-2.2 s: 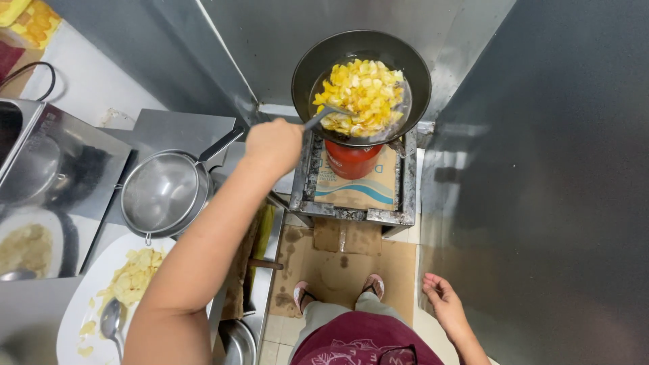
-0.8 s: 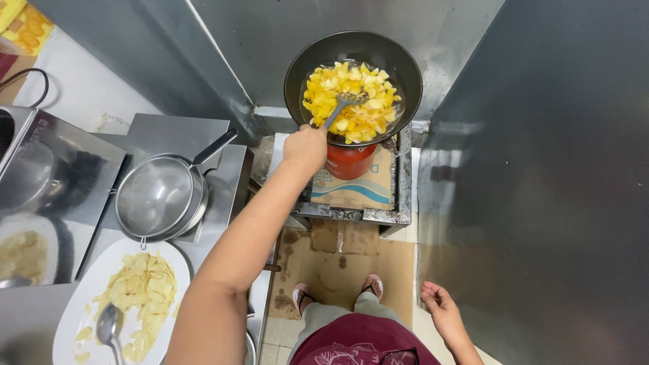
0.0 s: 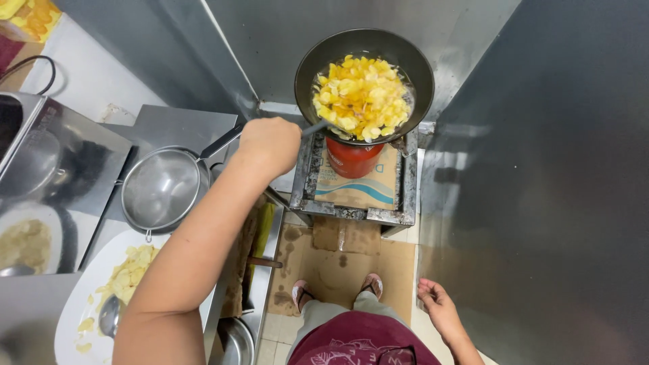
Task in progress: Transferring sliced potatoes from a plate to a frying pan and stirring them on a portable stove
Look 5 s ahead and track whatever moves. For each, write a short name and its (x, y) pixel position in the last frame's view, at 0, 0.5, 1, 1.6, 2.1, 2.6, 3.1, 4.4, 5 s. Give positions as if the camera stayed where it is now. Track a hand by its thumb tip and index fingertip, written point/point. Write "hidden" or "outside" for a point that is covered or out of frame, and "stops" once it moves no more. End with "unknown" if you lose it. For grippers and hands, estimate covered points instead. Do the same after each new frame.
gray slotted spatula: (319, 126) (333, 116) (339, 116) (339, 111) (358, 113) (355, 119) (356, 115) (354, 115) (363, 116)
left hand: (278, 144)/(288, 150) (305, 151)/(315, 139) (319, 150)/(322, 144) (317, 149)/(323, 135) (335, 148)/(342, 132) (336, 146)/(340, 137) (339, 137)/(341, 130) (333, 133)/(340, 126) (346, 133)/(352, 134)

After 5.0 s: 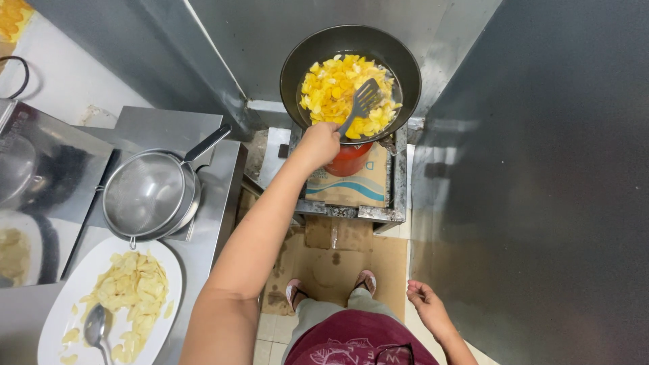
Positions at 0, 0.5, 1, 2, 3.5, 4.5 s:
gray slotted spatula: (353, 116) (332, 116) (318, 129) (333, 94) (324, 107) (331, 123)
left hand: (336, 133)/(341, 134) (306, 146)/(319, 131) (286, 158)/(299, 151) (314, 128)/(319, 125) (294, 140)/(310, 124) (298, 159)/(313, 146)

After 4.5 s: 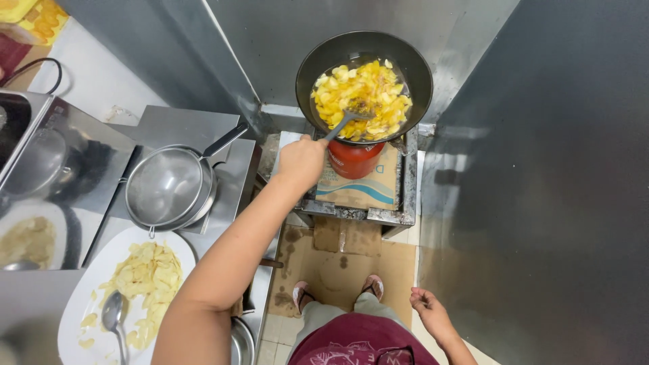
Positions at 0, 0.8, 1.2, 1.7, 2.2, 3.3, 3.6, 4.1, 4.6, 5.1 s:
gray slotted spatula: (343, 123) (329, 121) (337, 90) (340, 111) (334, 130) (330, 103) (321, 108) (326, 111) (323, 109) (330, 118)
left hand: (310, 157)/(325, 144) (292, 152)/(310, 144) (310, 126)/(326, 110) (317, 144)/(323, 139) (291, 160)/(318, 145) (316, 137)/(318, 126) (310, 141)/(311, 130) (311, 149)/(313, 136) (312, 150)/(313, 135) (313, 156)/(317, 142)

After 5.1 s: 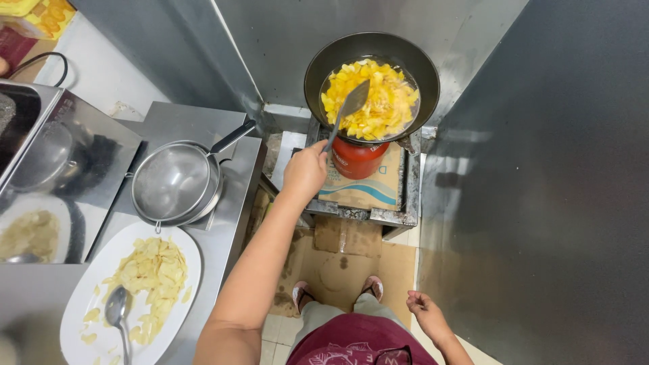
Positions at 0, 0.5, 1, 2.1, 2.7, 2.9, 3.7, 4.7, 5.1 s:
gray slotted spatula: (340, 117) (343, 91) (334, 96) (334, 116) (328, 108) (326, 114) (328, 119) (259, 151) (189, 189)
left hand: (322, 154)/(325, 141) (330, 148)/(329, 128) (319, 146)/(319, 130) (315, 156)/(318, 141) (314, 158)/(314, 143) (313, 158)/(314, 143) (314, 161)/(315, 149) (250, 184)/(252, 174) (204, 225)/(200, 225)

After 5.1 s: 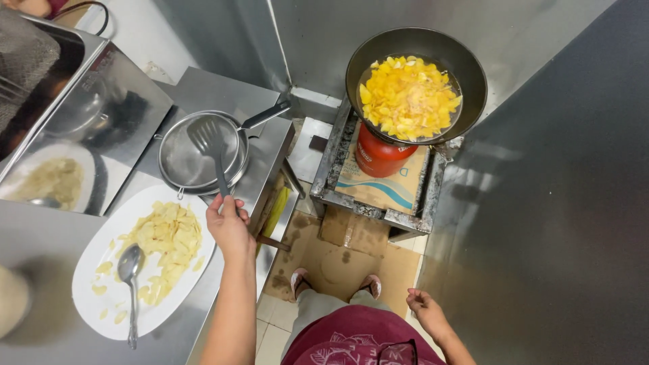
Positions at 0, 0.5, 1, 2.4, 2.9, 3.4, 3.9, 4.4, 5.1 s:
metal spoon: (133, 284) (133, 284) (118, 289) (116, 285) (112, 268) (94, 292) (105, 271) (114, 266) (103, 273)
left hand: (227, 199)/(223, 198) (223, 207)/(231, 205) (143, 311)/(127, 302) (138, 306)/(146, 287) (138, 288)/(144, 269) (121, 311)/(128, 295) (134, 295)/(144, 282) (139, 285)/(149, 273) (128, 295)/(143, 280)
right hand: (408, 297)/(406, 292) (400, 283)/(398, 278) (296, 277)/(291, 260) (197, 231)/(190, 215) (201, 225)/(193, 209) (221, 231)/(207, 212) (219, 234)/(206, 216) stops

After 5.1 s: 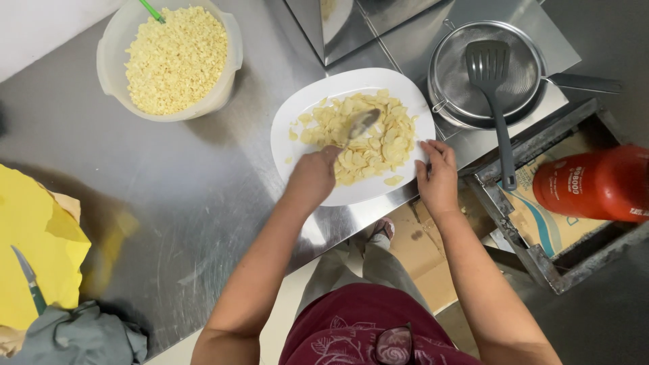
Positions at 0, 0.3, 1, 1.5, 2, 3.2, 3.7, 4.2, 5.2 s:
metal spoon: (350, 138) (350, 142) (378, 135) (362, 145) (350, 140) (390, 173) (391, 118) (332, 137) (351, 154)
left hand: (331, 165)/(342, 158) (332, 166)/(341, 161) (356, 162)/(366, 153) (342, 166)/(350, 158) (329, 168)/(338, 155) (368, 207)/(376, 190) (370, 152)/(378, 134) (309, 161)/(320, 148) (329, 182)/(339, 166)
right hand: (418, 163)/(423, 143) (418, 163)/(422, 144) (419, 163)/(423, 145) (419, 163)/(424, 144) (420, 162)/(425, 144) (423, 165)/(435, 138) (424, 166)/(441, 137) stops

